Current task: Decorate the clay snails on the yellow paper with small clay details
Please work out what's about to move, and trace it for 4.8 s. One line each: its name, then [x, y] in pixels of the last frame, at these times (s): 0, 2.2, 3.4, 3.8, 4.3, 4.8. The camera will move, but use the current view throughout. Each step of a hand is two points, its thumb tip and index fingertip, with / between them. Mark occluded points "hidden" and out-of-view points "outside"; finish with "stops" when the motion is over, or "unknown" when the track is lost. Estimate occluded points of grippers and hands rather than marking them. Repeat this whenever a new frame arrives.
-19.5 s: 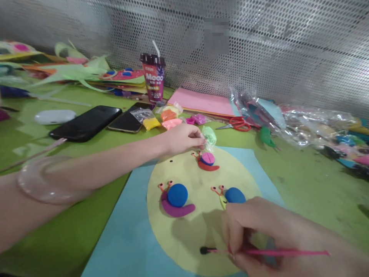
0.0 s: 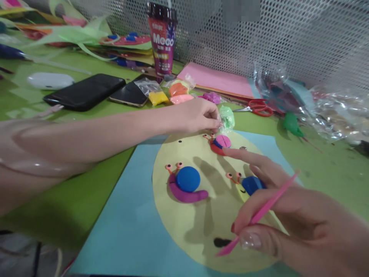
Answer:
pink plastic sculpting tool: [261, 213] [309, 144] [269, 150] stops
small bag of light green clay: [226, 118] [228, 118] [252, 133] [248, 131] [248, 137] [250, 137]
left hand: [221, 125]/[216, 128] [225, 123]/[219, 128] [245, 140]/[236, 144] [263, 141]/[262, 105] [268, 156]/[265, 133] [273, 160]/[271, 138]
right hand: [235, 220]/[235, 227] [288, 141]/[268, 147] [270, 134]/[276, 145] [281, 134]/[290, 142] [283, 142]/[274, 137] [285, 143]/[281, 143]

